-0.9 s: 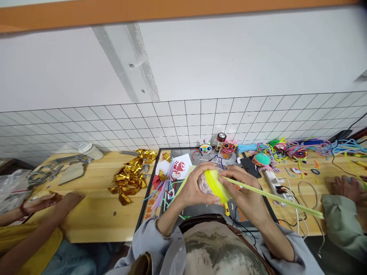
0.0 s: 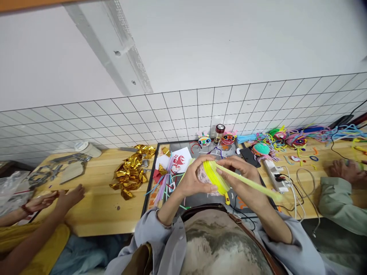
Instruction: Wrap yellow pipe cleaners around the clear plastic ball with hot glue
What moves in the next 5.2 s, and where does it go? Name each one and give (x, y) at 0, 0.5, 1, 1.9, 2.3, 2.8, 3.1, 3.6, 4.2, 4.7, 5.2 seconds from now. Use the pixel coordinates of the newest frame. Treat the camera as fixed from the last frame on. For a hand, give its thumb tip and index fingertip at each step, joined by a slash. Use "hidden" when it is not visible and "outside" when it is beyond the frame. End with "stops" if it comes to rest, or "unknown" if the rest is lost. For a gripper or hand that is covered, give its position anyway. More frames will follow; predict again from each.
clear plastic ball wrapped with yellow pipe cleaners: (212, 176) (211, 177) (209, 177) (211, 180) (211, 181) (212, 180) (212, 177) (211, 174) (211, 173) (211, 170) (211, 168)
left hand: (217, 192)/(214, 161) (215, 193)/(213, 162) (213, 193)/(211, 163) (216, 194)/(212, 164) (215, 196)/(212, 166) (217, 194)/(213, 165) (214, 185)/(210, 161) (213, 178)/(209, 157) (218, 183)/(212, 159) (222, 180)/(211, 157) (220, 177)/(211, 156)
right hand: (218, 170)/(214, 166) (218, 165)/(215, 169) (215, 164)/(214, 171) (216, 166)/(216, 172) (217, 169)/(213, 171) (218, 168)/(214, 169) (225, 169)/(220, 167) (224, 179)/(214, 170) (220, 175)/(214, 164) (225, 170)/(220, 173) (221, 168)/(216, 166)

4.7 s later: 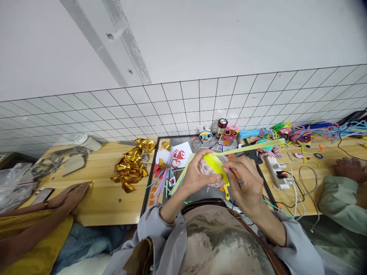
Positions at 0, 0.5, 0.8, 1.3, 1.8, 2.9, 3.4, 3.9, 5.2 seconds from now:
left hand: (224, 178)/(213, 153) (222, 175)/(213, 153) (220, 174)/(214, 153) (220, 175)/(214, 153) (221, 174)/(209, 151) (222, 173)/(209, 151) (210, 163)/(205, 150) (204, 157)/(209, 152) (201, 154)/(207, 153)
right hand: (227, 168)/(222, 171) (223, 166)/(218, 164) (223, 166)/(218, 166) (223, 165)/(219, 165) (229, 167)/(221, 160) (224, 171)/(213, 157) (213, 191)/(211, 159) (222, 193)/(220, 169) (225, 195)/(226, 175)

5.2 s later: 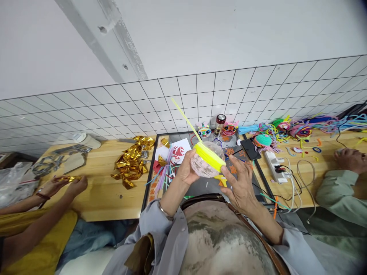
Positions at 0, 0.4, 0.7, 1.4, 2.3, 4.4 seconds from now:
clear plastic ball wrapped with yellow pipe cleaners: (208, 160) (209, 159) (209, 161) (211, 164) (214, 165) (217, 156)
right hand: (222, 188)/(223, 168) (218, 187)/(218, 168) (219, 190)/(215, 165) (219, 183)/(210, 158) (234, 188)/(228, 187) (228, 189)/(220, 183)

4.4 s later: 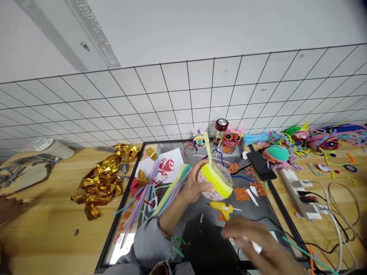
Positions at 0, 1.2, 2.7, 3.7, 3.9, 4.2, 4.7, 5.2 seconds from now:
clear plastic ball wrapped with yellow pipe cleaners: (216, 181) (211, 176) (208, 205) (203, 208) (204, 210) (202, 209) (201, 213) (202, 214)
left hand: (213, 188)/(209, 164) (210, 176)/(212, 161) (209, 207)/(206, 186) (206, 215)/(202, 193) (208, 215)/(204, 192) (207, 215)/(202, 191) (204, 221)/(200, 194) (196, 228)/(197, 195)
right hand: (236, 246)/(221, 232) (216, 178)/(211, 167) (210, 205)/(208, 191) (207, 212)/(206, 195) (209, 214)/(207, 201) (208, 212)/(205, 200) (205, 217)/(205, 206) (208, 236)/(207, 189)

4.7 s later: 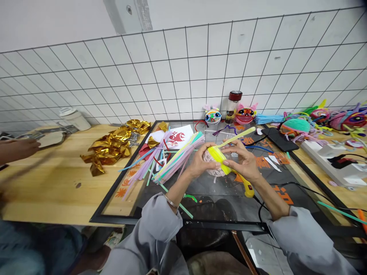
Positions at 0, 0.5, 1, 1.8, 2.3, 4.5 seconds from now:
clear plastic ball wrapped with yellow pipe cleaners: (217, 160) (219, 159) (221, 159) (221, 158) (222, 161) (216, 152)
right hand: (223, 162)/(222, 151) (228, 176)/(224, 139) (224, 177)/(223, 141) (218, 176)/(227, 138) (219, 180)/(225, 138) (248, 227)/(245, 223)

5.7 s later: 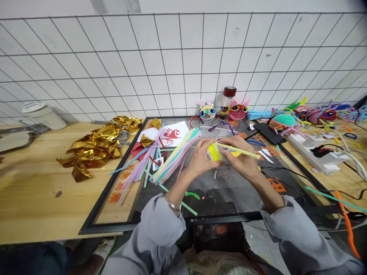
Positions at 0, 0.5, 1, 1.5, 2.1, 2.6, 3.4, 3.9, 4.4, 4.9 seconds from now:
clear plastic ball wrapped with yellow pipe cleaners: (214, 153) (216, 155) (217, 153) (218, 156) (217, 157) (214, 155) (211, 155) (214, 161) (216, 163) (216, 164)
yellow hot glue gun: (236, 154) (236, 154) (236, 154) (236, 154) (236, 154) (236, 154) (246, 147) (247, 140) (250, 141) (251, 141)
left hand: (222, 163)/(218, 142) (222, 166)/(221, 143) (223, 169)/(218, 139) (225, 171)/(220, 146) (226, 168)/(217, 146) (223, 163)/(213, 144) (219, 158)/(209, 142) (222, 166)/(215, 148) (223, 170)/(217, 150) (223, 171)/(217, 150)
right hand: (221, 150)/(220, 145) (225, 150)/(222, 151) (227, 155)/(220, 156) (225, 154)/(223, 156) (226, 152)/(223, 150) (242, 144)/(246, 149) (243, 152)/(249, 149) (241, 147)/(247, 148) (243, 148)/(250, 151) (244, 149)/(252, 152)

